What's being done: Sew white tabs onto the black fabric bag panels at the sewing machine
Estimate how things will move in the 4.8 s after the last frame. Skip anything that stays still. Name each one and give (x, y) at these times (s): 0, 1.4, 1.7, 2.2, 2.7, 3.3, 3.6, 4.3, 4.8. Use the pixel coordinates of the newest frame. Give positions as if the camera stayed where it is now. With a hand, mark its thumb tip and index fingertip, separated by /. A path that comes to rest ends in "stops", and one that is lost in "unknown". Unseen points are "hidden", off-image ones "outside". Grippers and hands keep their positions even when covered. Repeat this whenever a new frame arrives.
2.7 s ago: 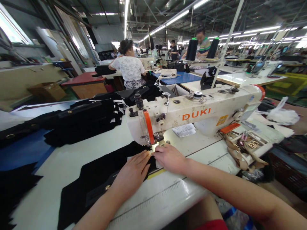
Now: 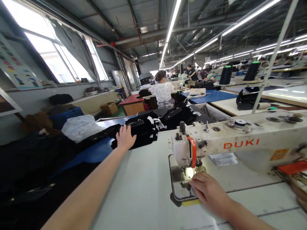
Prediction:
black fabric bag panel: hidden (112, 190) (143, 207) (147, 199) (147, 192) (148, 197) (148, 197) (150, 199) (150, 196)
white fabric tab: hidden hidden hidden hidden hidden (194, 191) (179, 198) (179, 184) (180, 175)
right hand: (194, 185)/(190, 189) (194, 188)/(189, 190) (194, 195)/(190, 195) (198, 189)/(195, 191) (228, 160)/(228, 166) (198, 195)/(199, 199) (189, 193)/(187, 187) (180, 182)/(186, 185) (191, 189)/(187, 188)

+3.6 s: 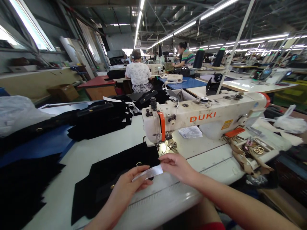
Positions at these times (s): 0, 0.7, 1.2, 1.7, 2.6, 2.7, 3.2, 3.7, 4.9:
black fabric bag panel: (115, 180) (116, 180) (116, 178) (117, 178) (117, 178) (117, 179) (121, 171) (121, 171) (109, 188)
white fabric tab: (150, 172) (149, 161) (151, 154) (152, 156) (147, 158) (146, 158) (148, 153) (148, 153) (147, 161)
left hand: (148, 173)/(148, 168) (148, 165)/(150, 155) (152, 155)/(155, 156) (151, 159)/(156, 158) (155, 165)/(157, 158) (155, 166)/(157, 158) (157, 161)/(159, 153) (158, 160)/(159, 152) (147, 172)/(149, 157)
right hand: (159, 166)/(157, 162) (151, 160)/(157, 161) (161, 163)/(158, 164) (162, 173)/(158, 171) (161, 161)/(161, 161) (161, 160)/(161, 161) (162, 155)/(162, 156) (162, 154)/(161, 155) (163, 158)/(161, 160)

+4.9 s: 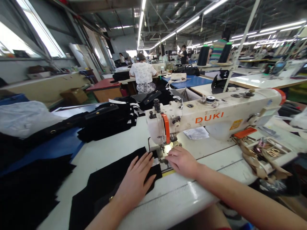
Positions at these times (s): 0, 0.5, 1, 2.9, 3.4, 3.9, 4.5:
black fabric bag panel: (115, 190) (62, 169) (103, 115) stops
black fabric bag panel: hidden hidden hidden (133, 199) (122, 185) (126, 176) (125, 179)
white fabric tab: (152, 162) (134, 130) (119, 103) stops
left hand: (152, 175)/(153, 159) (76, 151)/(79, 144) (119, 118)/(115, 111) unknown
right hand: (168, 160)/(166, 162) (168, 165)/(165, 168) (168, 163)/(166, 168) (148, 178)/(139, 166) (161, 167)/(153, 165) (194, 134)/(196, 128) (185, 161)/(185, 162)

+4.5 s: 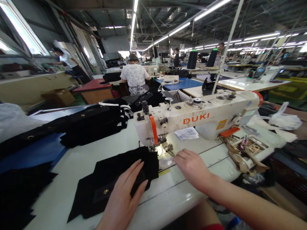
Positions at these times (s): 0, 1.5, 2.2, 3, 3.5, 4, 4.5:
black fabric bag panel: (113, 184) (109, 191) (108, 189) (108, 189) (109, 193) (113, 181) (113, 182)
white fabric tab: hidden (148, 164) (144, 162) (144, 162) (142, 167) (143, 159) (143, 160)
left hand: (144, 181)/(144, 163) (144, 168)/(151, 164) (148, 166)/(154, 165) (149, 166)/(155, 164) (151, 175)/(155, 164) (153, 165)/(155, 156) (153, 165)/(157, 156)
right hand: (176, 162)/(176, 163) (155, 190)/(151, 174) (158, 189)/(152, 175) (158, 185)/(153, 176) (156, 166)/(156, 166) (158, 160)/(158, 160) (159, 161)/(159, 161)

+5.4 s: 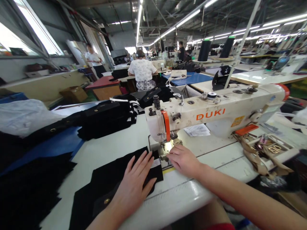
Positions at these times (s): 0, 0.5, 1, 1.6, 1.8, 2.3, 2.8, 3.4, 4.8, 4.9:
black fabric bag panel: (116, 190) (60, 170) (105, 111) (102, 110) stops
black fabric bag panel: hidden hidden hidden outside outside outside (123, 177) (123, 176) (123, 180) (123, 180)
white fabric tab: (153, 164) (134, 128) (120, 100) (120, 100) (120, 100) hidden hidden hidden hidden hidden
white fabric tab: hidden hidden hidden hidden hidden hidden hidden hidden (152, 164) (157, 160)
left hand: (152, 178)/(154, 159) (61, 157)/(70, 148) (118, 120)/(116, 113) outside outside (28, 183)/(39, 168) (162, 166)/(160, 162) (152, 167)/(150, 154) (151, 165)/(151, 153) (156, 168)/(161, 159)
right hand: (170, 159)/(168, 161) (169, 162)/(165, 165) (169, 161)/(167, 165) (169, 168)/(165, 168) (170, 167)/(166, 167) (169, 165)/(165, 166) (169, 161)/(167, 163) (202, 134)/(202, 137) (159, 158)/(161, 160) (159, 158)/(161, 159)

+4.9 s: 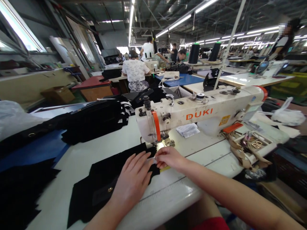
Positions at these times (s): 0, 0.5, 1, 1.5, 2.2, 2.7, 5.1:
black fabric bag panel: (113, 183) (112, 182) (111, 183) (111, 182) (115, 180) (118, 175) (89, 110)
white fabric tab: (150, 161) (149, 159) (143, 159) (144, 159) (145, 158) (146, 154) hidden
left hand: (148, 169)/(154, 160) (148, 163)/(152, 162) (149, 162)/(155, 161) (150, 162)/(155, 161) (154, 166)/(157, 157) (155, 160)/(158, 152) (105, 120)/(102, 113)
right hand: (152, 159)/(154, 160) (160, 171)/(155, 170) (160, 178)/(156, 174) (160, 178)/(156, 174) (159, 161)/(159, 160) (161, 155)/(160, 155) (163, 164)/(160, 169)

